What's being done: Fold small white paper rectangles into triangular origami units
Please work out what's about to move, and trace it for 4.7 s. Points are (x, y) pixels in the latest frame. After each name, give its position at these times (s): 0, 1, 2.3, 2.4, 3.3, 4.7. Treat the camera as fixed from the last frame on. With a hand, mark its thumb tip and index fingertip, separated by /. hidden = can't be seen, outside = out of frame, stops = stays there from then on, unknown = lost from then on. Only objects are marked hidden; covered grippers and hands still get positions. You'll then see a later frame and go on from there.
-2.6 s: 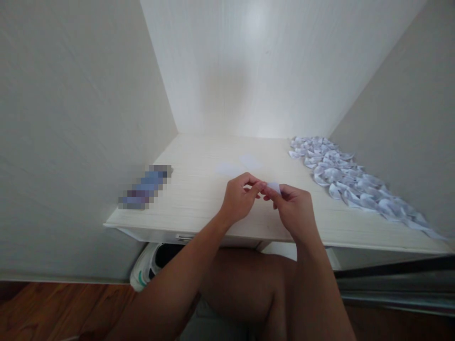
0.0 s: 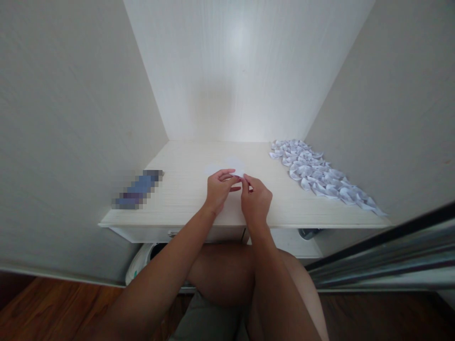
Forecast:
small folded white paper: (238, 174) (253, 178) (254, 180) (255, 179) (242, 184) (250, 177)
left hand: (243, 176)/(235, 171) (246, 180)/(246, 176) (251, 184)/(256, 179) (250, 184)/(255, 178) (249, 184)/(244, 181) (249, 185)/(244, 175)
right hand: (244, 178)/(241, 175) (253, 180)/(252, 170) (254, 183)/(248, 177) (255, 182)/(253, 176) (247, 189)/(248, 188) (249, 181)/(249, 183)

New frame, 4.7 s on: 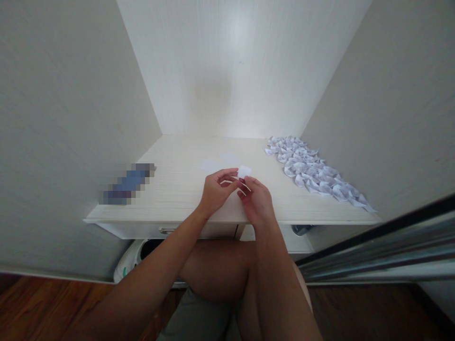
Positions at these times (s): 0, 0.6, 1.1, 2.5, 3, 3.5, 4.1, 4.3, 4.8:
small folded white paper: (244, 172) (242, 172) (243, 174) (235, 179) (226, 177) (223, 177) (236, 176) (235, 176) (231, 191)
left hand: (242, 181)/(238, 170) (237, 177)/(240, 172) (238, 177)/(239, 176) (233, 172)/(235, 175) (235, 173)/(235, 176) (235, 173)/(234, 179) (236, 175)/(233, 164) (236, 180)/(235, 173) (230, 196)/(233, 183)
right hand: (243, 176)/(243, 179) (241, 175)/(242, 177) (240, 175)/(241, 182) (231, 179)/(231, 185) (228, 178)/(226, 185) (226, 178)/(223, 188) (237, 178)/(234, 183) (237, 177)/(236, 182) (236, 196)/(236, 190)

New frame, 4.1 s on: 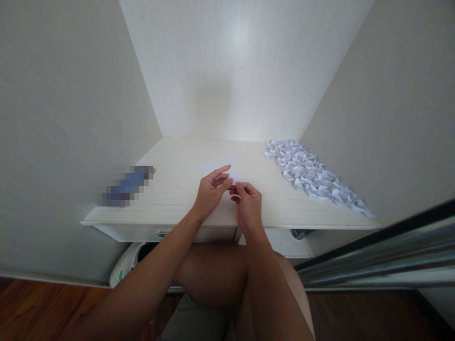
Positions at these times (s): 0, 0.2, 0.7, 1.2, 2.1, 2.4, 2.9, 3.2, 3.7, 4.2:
small folded white paper: (235, 179) (233, 180) (229, 195) (256, 303) hidden hidden hidden hidden (244, 278) (220, 247)
left hand: (235, 179)/(232, 167) (235, 183)/(234, 176) (228, 200)/(231, 187) (239, 317)/(263, 314) unknown
right hand: (236, 181)/(233, 187) (235, 181)/(234, 186) (234, 201)/(234, 194) (249, 333)/(253, 306) unknown

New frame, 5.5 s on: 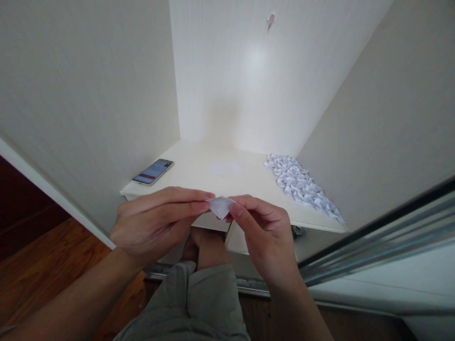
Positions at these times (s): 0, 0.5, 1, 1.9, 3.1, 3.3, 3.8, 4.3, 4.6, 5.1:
small folded white paper: (220, 207) (217, 202) (216, 196) (211, 189) (207, 188) (205, 187) (202, 186) (199, 179) (198, 176) (199, 185)
left hand: (204, 206)/(213, 211) (207, 206)/(213, 209) (216, 196)/(212, 197) (214, 185)/(207, 181) (205, 197)/(208, 195) (202, 193)/(207, 193) (203, 194)/(207, 193) (201, 181)/(194, 177) (197, 176)/(194, 177) (199, 184)/(201, 185)
right hand: (229, 205)/(225, 206) (224, 216)/(223, 206) (222, 197)/(221, 202) (217, 185)/(216, 196) (213, 190)/(210, 197) (212, 192)/(205, 195) (210, 191)/(205, 196) (201, 178)/(209, 177) (202, 179)/(202, 178) (205, 181)/(203, 191)

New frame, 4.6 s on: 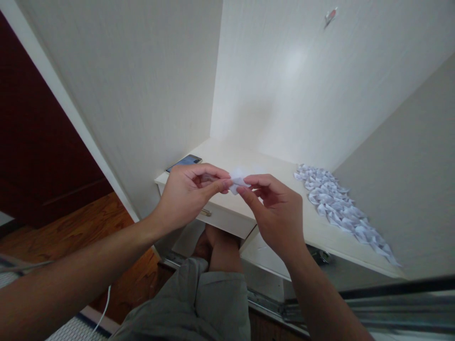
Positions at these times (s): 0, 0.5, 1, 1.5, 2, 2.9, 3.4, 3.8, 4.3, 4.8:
small folded white paper: (237, 181) (238, 191) (238, 188) (238, 185) (238, 179) (236, 185) (235, 188) (236, 185) (232, 195) (230, 204)
left hand: (237, 181)/(232, 180) (240, 190)/(241, 191) (244, 182)/(237, 180) (245, 180)/(232, 174) (234, 173)/(219, 174) (237, 178)/(225, 173) (241, 181)/(227, 175) (232, 187)/(223, 179) (231, 191)/(230, 194) (232, 217)/(239, 200)
right hand: (240, 185)/(241, 183) (245, 187)/(240, 197) (242, 187)/(246, 182) (243, 182)/(246, 181) (242, 185)/(249, 180) (244, 184)/(240, 189) (244, 186)/(241, 195) (248, 186)/(243, 194) (238, 202)/(237, 196) (234, 212)/(235, 202)

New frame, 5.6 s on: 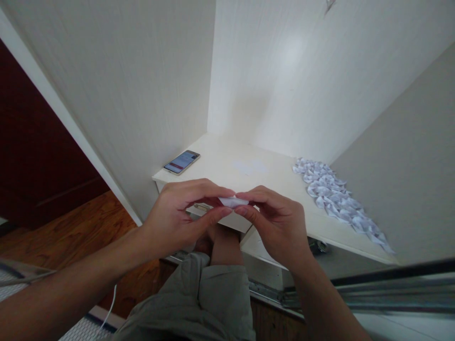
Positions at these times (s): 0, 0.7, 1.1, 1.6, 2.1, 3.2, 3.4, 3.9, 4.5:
small folded white paper: (233, 202) (230, 212) (235, 178) (237, 169) (237, 169) (236, 168) (236, 168) (236, 170) (235, 172)
left hand: (231, 208)/(240, 198) (232, 207)/(234, 207) (242, 175)/(239, 176) (237, 167)/(237, 166) (239, 167)/(236, 168) (240, 168)/(237, 168) (240, 168)/(237, 168) (240, 167)/(236, 169) (235, 172)/(234, 173)
right hand: (234, 207)/(231, 199) (232, 207)/(231, 206) (239, 176)/(241, 180) (239, 167)/(239, 167) (238, 170)/(237, 169) (237, 167)/(236, 168) (238, 168)/(236, 169) (239, 170)/(235, 172) (237, 172)/(235, 176)

